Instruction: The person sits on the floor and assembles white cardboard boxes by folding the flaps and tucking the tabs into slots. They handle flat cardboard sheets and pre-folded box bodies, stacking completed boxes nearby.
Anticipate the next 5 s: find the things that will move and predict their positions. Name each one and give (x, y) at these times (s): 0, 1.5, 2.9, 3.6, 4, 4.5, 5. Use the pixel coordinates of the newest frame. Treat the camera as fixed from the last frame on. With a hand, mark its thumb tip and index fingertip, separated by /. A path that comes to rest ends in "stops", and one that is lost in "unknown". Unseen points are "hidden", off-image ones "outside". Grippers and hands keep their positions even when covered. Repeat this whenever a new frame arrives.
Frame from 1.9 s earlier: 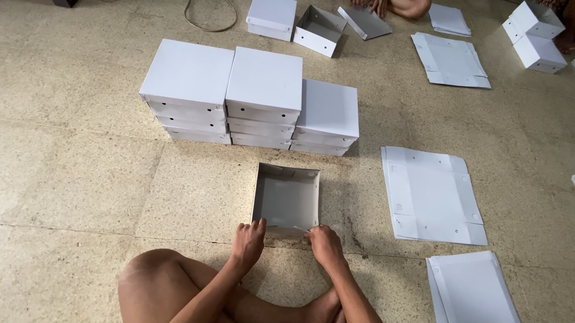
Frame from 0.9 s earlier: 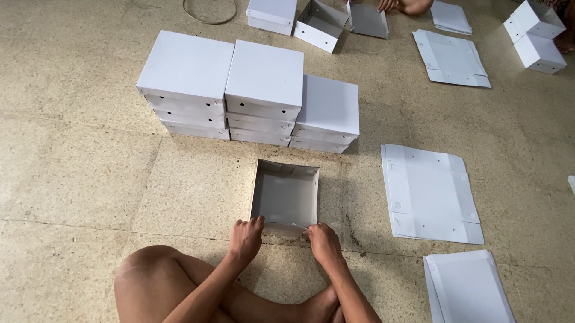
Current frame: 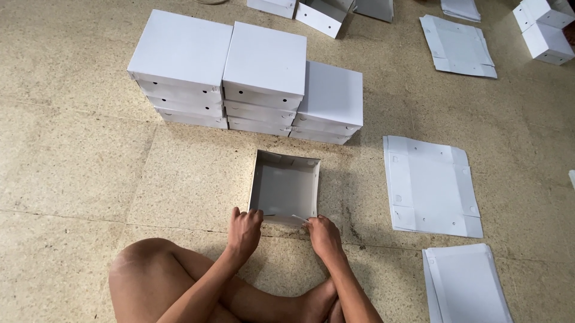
left hand: (257, 223)/(258, 222) (259, 222)/(261, 222) (267, 222)/(255, 186) (267, 222)/(255, 185) (265, 220)/(255, 186) stops
right hand: (307, 225)/(308, 230) (307, 224)/(308, 228) (296, 226)/(316, 202) (295, 227)/(321, 200) (297, 225)/(321, 200) (298, 224)/(314, 199) (299, 223)/(314, 200)

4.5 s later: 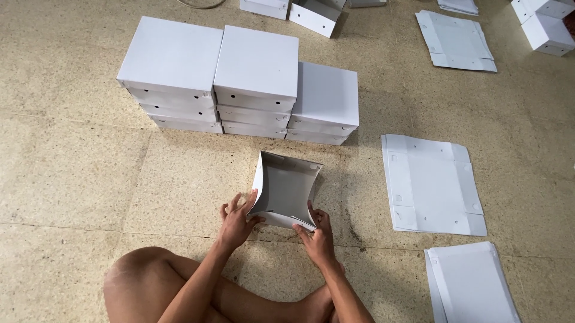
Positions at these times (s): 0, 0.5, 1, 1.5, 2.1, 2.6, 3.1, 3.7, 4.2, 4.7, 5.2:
left hand: (262, 219)/(256, 191) (264, 220)/(256, 191) (262, 219)/(257, 191) (263, 221)/(254, 190) (262, 220)/(259, 193) (261, 222)/(255, 192) (256, 222)/(249, 194) (245, 214)/(248, 216) (246, 217)/(251, 214) (250, 219)/(251, 215) (252, 207)/(246, 210)
right hand: (296, 227)/(311, 201) (297, 226)/(311, 202) (294, 229)/(311, 202) (291, 228)/(315, 203) (294, 225)/(306, 202) (292, 228)/(311, 202) (292, 230)/(312, 204) (293, 231)/(316, 208) (310, 232)/(317, 209) (318, 230)/(322, 209) (313, 230)/(307, 228)

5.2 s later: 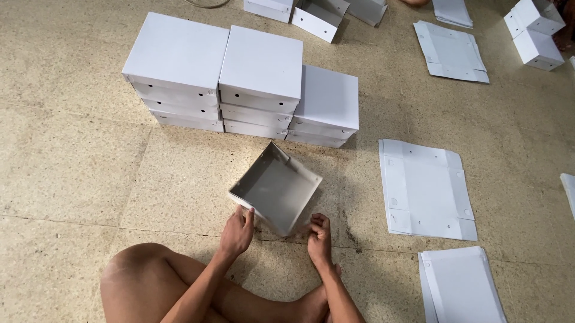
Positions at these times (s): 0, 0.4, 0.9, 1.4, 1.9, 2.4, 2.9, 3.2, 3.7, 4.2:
left hand: (253, 207)/(245, 210) (249, 210)/(238, 198) (252, 212)/(247, 198) (265, 228)/(247, 194) (262, 220)/(252, 194) (261, 215)/(255, 195) (260, 215)/(252, 193) (258, 220)/(246, 189) stops
right hand: (311, 232)/(305, 229) (308, 228)/(331, 206) (298, 228)/(307, 216) (295, 225)/(304, 217) (293, 226)/(305, 213) (293, 225)/(303, 210) (294, 228)/(306, 209) (291, 228)/(314, 206) stops

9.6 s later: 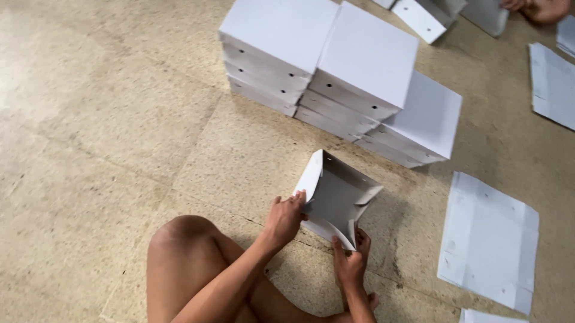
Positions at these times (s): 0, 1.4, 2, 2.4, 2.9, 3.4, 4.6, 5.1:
left hand: (298, 211)/(304, 190) (299, 210)/(302, 191) (290, 201)/(274, 203) (304, 222)/(299, 225) (311, 218)/(300, 222) (303, 219)/(300, 219) (299, 219)/(303, 216) (296, 215)/(299, 212)
right hand: (336, 240)/(352, 226) (330, 236)/(350, 218) (332, 239)/(357, 224) (345, 249)/(364, 232) (347, 250)/(366, 232) (345, 250)/(364, 232) (344, 248)/(361, 232) (351, 250)/(347, 235)

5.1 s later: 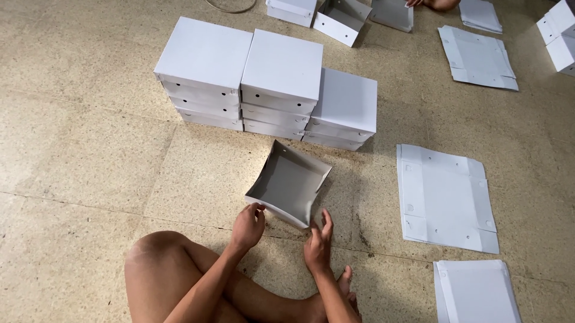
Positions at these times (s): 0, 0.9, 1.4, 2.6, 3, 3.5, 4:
left hand: (260, 211)/(264, 209) (269, 211)/(253, 192) (263, 215)/(263, 192) (261, 218)/(257, 194) (260, 213)/(261, 195) (260, 214)/(256, 195) (264, 207)/(244, 204)
right hand: (317, 231)/(310, 218) (304, 227)/(322, 208) (297, 224)/(304, 210) (302, 224)/(317, 206) (302, 225)/(308, 208) (295, 229)/(310, 209) (298, 225)/(314, 209)

